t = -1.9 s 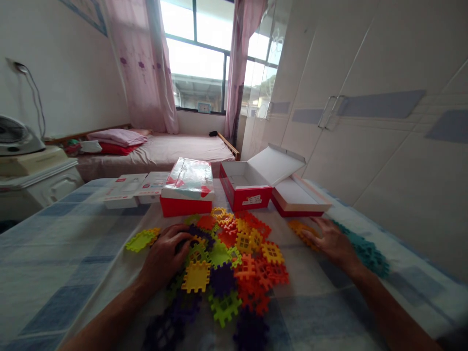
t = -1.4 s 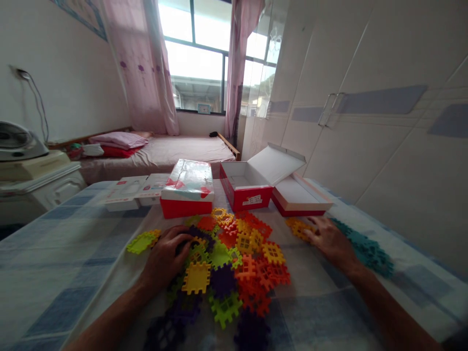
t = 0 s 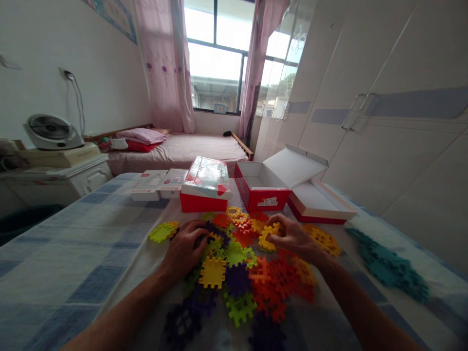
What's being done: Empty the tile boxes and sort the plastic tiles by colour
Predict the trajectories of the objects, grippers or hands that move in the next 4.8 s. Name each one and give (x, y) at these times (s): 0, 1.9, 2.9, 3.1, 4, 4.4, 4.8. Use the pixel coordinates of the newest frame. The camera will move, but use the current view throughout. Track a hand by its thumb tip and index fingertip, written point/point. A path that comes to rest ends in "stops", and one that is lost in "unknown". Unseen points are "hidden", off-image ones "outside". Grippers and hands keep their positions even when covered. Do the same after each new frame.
yellow window tile: (303, 271) (303, 271) (303, 271) (303, 271) (303, 271) (303, 271) (298, 281)
bunch of yellow lattice tiles: (269, 237) (315, 237) (314, 237) (314, 237) (314, 237) (314, 237) hidden
yellow open-frame tile: (235, 212) (235, 212) (235, 209) (231, 209) (345, 218) (318, 232) hidden
left hand: (206, 237)/(210, 236) (206, 238)/(210, 235) (205, 238)/(211, 234) (205, 238)/(210, 235) (207, 238)/(209, 235) (206, 236)/(210, 233) (183, 223)/(183, 216)
right hand: (269, 237)/(268, 227) (323, 220)/(324, 221) (240, 208)/(242, 202) (229, 213)/(231, 206) (352, 222)/(346, 208) (320, 227)/(315, 218) (298, 273)/(295, 255)

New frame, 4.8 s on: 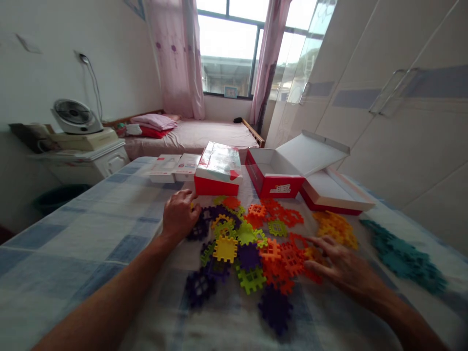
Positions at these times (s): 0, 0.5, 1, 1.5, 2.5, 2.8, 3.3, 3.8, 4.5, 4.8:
yellow window tile: (313, 257) (296, 234) hidden hidden hidden hidden hidden hidden hidden hidden
solid yellow square tile: (225, 249) (225, 249) (225, 249) (227, 215) (326, 205) (339, 226) hidden hidden hidden hidden
yellow ring tile: hidden hidden hidden hidden (205, 209) (208, 208) (232, 223) (224, 224) (345, 221) (335, 220)
left hand: (198, 204)/(198, 198) (207, 206)/(208, 199) (205, 208)/(213, 191) (203, 209)/(211, 194) (212, 210)/(209, 198) (214, 212)/(211, 198) (232, 237)/(234, 207) (216, 209)/(218, 198) (215, 209)/(216, 203) (213, 208)/(215, 201)
right hand: (307, 256)/(304, 240) (295, 239)/(283, 233) (233, 256)/(222, 247) (225, 217)/(222, 210) (326, 206)/(321, 193) (351, 215)/(350, 208) (318, 207)/(315, 196) (230, 231)/(228, 230) (353, 228)/(350, 226) (348, 228)/(348, 219)

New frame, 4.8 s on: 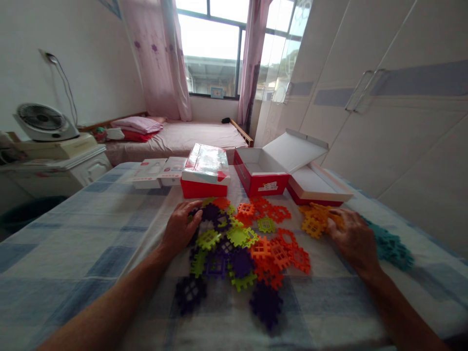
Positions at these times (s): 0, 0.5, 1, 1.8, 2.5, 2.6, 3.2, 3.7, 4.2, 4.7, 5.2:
bunch of lime green tiles: (238, 235) (237, 233) (268, 217) (267, 221) (236, 224) (235, 224) (229, 216) (244, 208) (226, 215) (210, 217) (224, 212)
left hand: (201, 211)/(203, 204) (199, 212)/(204, 204) (200, 212)/(205, 205) (206, 218)/(213, 210) (212, 230)/(221, 215) (212, 229)/(220, 213) (216, 224)/(216, 204) (213, 222)/(217, 210) (207, 213)/(211, 208) (195, 215)/(193, 211) (197, 213)/(198, 206)
right hand: (331, 220)/(330, 211) (235, 238)/(246, 231) (271, 212)/(268, 213) (271, 224)/(267, 218) (241, 228)/(236, 220) (240, 229)/(236, 224) (233, 222)/(231, 214) (244, 210)/(243, 205) (232, 217)/(229, 216) (213, 218)/(213, 212) (227, 214)/(227, 216)

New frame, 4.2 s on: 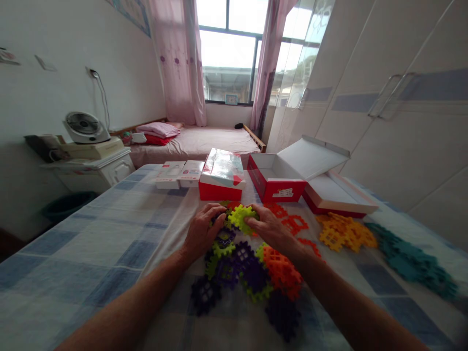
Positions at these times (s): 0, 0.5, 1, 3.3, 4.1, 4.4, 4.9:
bunch of lime green tiles: (242, 218) (224, 219) (238, 216) (265, 201) (287, 213) (284, 217) (261, 225)
lime green window tile: (224, 248) (224, 248) (224, 248) (224, 248) (230, 227) (226, 218) (248, 224)
left hand: (224, 216)/(228, 211) (211, 216)/(209, 213) (214, 215)/(214, 208) (233, 230)/(234, 225) (232, 221)/(236, 217) (226, 201)/(231, 206) (249, 212)/(254, 213)
right hand: (248, 221)/(245, 220) (229, 221)/(228, 215) (242, 218)/(242, 220) (266, 198)/(264, 198) (289, 210)/(287, 210) (285, 212)/(282, 211) (260, 221)/(257, 215)

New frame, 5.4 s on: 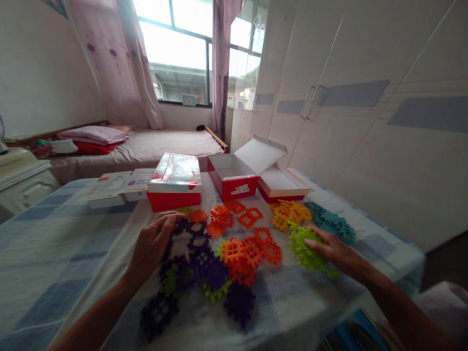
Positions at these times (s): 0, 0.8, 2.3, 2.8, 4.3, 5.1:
bunch of lime green tiles: (310, 248) (321, 255) stops
bunch of orange lattice tiles: (241, 258) (241, 258) (241, 258) (241, 258) (241, 214) (245, 214)
orange open-frame tile: (263, 237) hidden (244, 211) (257, 210) hidden hidden
solid lime green square tile: hidden hidden hidden hidden (226, 236) (288, 259)
left hand: (177, 217)/(185, 218) (182, 230)/(190, 224) (184, 228)/(190, 227) (183, 228)/(190, 228) (172, 219)/(181, 220) (172, 221)/(179, 222)
right hand: (302, 238)/(300, 231) (261, 270)/(250, 238) (236, 218)/(234, 205) (222, 226)/(217, 220) (240, 218)/(235, 206) (296, 264)/(283, 245)

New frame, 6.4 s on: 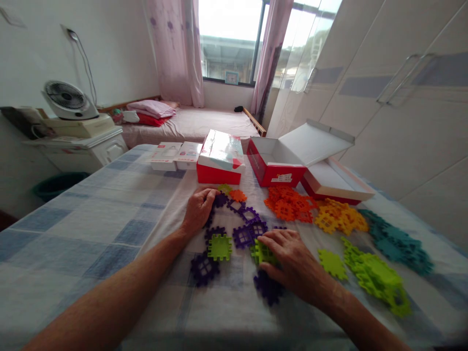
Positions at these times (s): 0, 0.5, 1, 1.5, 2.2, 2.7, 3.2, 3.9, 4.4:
lime green lattice tiles: (263, 253) (267, 254) (261, 253) (263, 253) (273, 246) (222, 250) (282, 243) (333, 273) hidden
solid lime green square tile: (219, 247) (219, 247) (219, 247) (219, 247) (219, 247) (216, 248) (282, 246) hidden hidden
right hand: (264, 264)/(258, 243) (273, 245)/(273, 250) (266, 259)/(263, 251) (266, 257)/(265, 251) (272, 240)/(268, 230) (226, 254)/(220, 247) (285, 243)/(281, 231) (278, 219)/(270, 210) (243, 195)/(242, 187)

